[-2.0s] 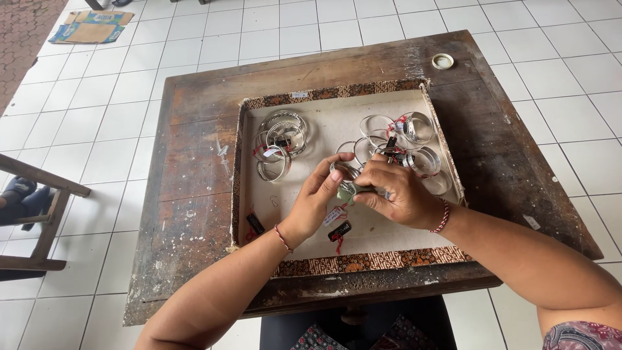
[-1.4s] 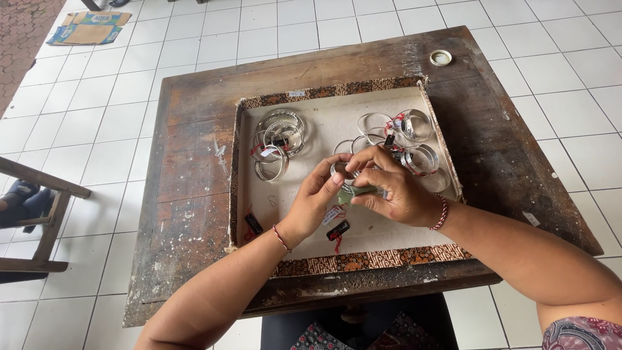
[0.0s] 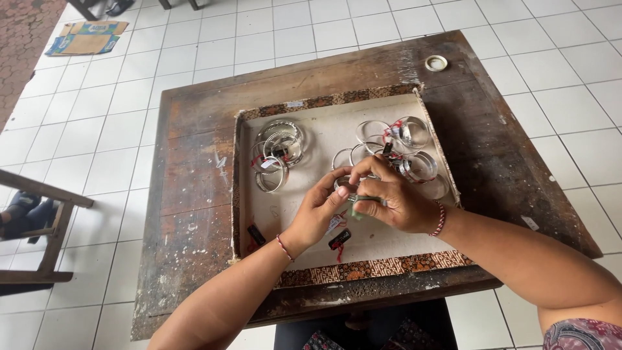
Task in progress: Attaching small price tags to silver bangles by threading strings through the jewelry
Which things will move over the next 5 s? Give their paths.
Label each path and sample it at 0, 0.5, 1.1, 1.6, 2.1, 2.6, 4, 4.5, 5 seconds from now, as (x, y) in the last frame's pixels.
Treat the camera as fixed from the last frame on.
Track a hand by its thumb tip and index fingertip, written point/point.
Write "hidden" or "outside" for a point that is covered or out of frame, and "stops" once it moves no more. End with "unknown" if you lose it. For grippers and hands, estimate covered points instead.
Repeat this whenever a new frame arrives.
wide silver bangle: (346, 188) (344, 190) (343, 200) (347, 198) (349, 197) (345, 200) (343, 199) (339, 199) (336, 248)
small green polishing cloth: (360, 206) (360, 208) (357, 213) (358, 211) (357, 210) (353, 211) (357, 209) (357, 209) (359, 264)
right hand: (354, 206)/(368, 207) (355, 211)/(367, 210) (358, 211)/(369, 212) (355, 212)/(371, 210) (349, 217)/(365, 212) (352, 214)/(367, 211) (355, 214)/(366, 212) (353, 216)/(360, 209) (351, 210)/(344, 207)

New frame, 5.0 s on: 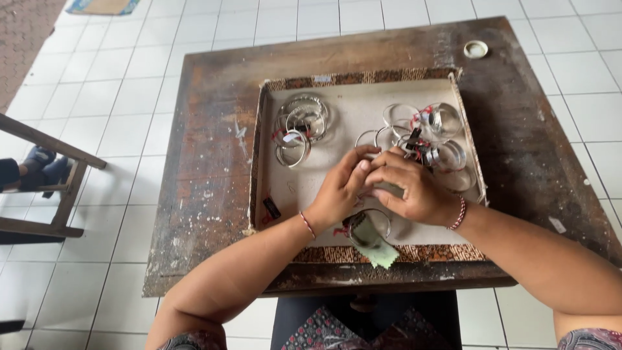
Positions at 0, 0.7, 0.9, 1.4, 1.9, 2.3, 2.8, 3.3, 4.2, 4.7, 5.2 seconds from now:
wide silver bangle: (369, 227) (369, 227) (369, 227) (372, 209) (374, 178) (365, 182) (372, 175) (364, 179) (358, 183) (365, 181) (370, 183)
small green polishing cloth: (374, 245) (365, 233) (365, 217) (390, 161) (368, 161) (377, 182) (379, 181) (379, 190) (376, 182) (384, 181) (384, 174)
left hand: (367, 161)/(379, 147) (357, 181)/(374, 176) (356, 177)/(372, 174) (364, 195)/(367, 185) (367, 176)/(365, 163) (367, 170)/(372, 168) (363, 163)/(369, 172) (371, 173)/(369, 178) (369, 172)/(367, 172) (364, 163)/(369, 157) (370, 153)/(376, 151)
right hand: (372, 190)/(366, 187) (375, 243)/(364, 234) (378, 208)/(370, 207) (404, 153)/(399, 142) (396, 169)/(387, 162) (382, 187)/(377, 184) (380, 177)/(382, 183) (377, 186)/(375, 189) (387, 175)/(381, 180) (384, 170)/(387, 174) (382, 165)/(387, 170)

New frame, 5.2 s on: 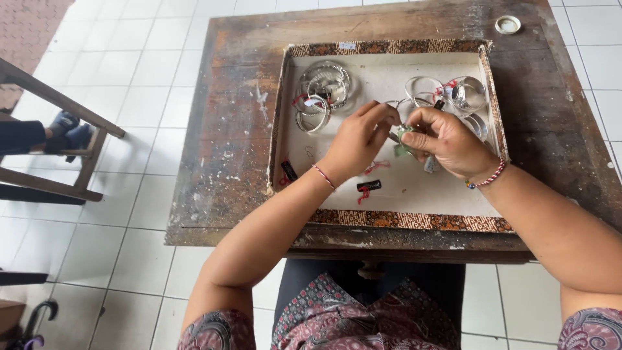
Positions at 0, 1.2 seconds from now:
wide silver bangle: (394, 134) (411, 124)
small green polishing cloth: (403, 142) (420, 125)
left hand: (390, 120)/(397, 118) (406, 118)/(404, 122)
right hand: (402, 133)/(406, 139) (430, 108)/(412, 113)

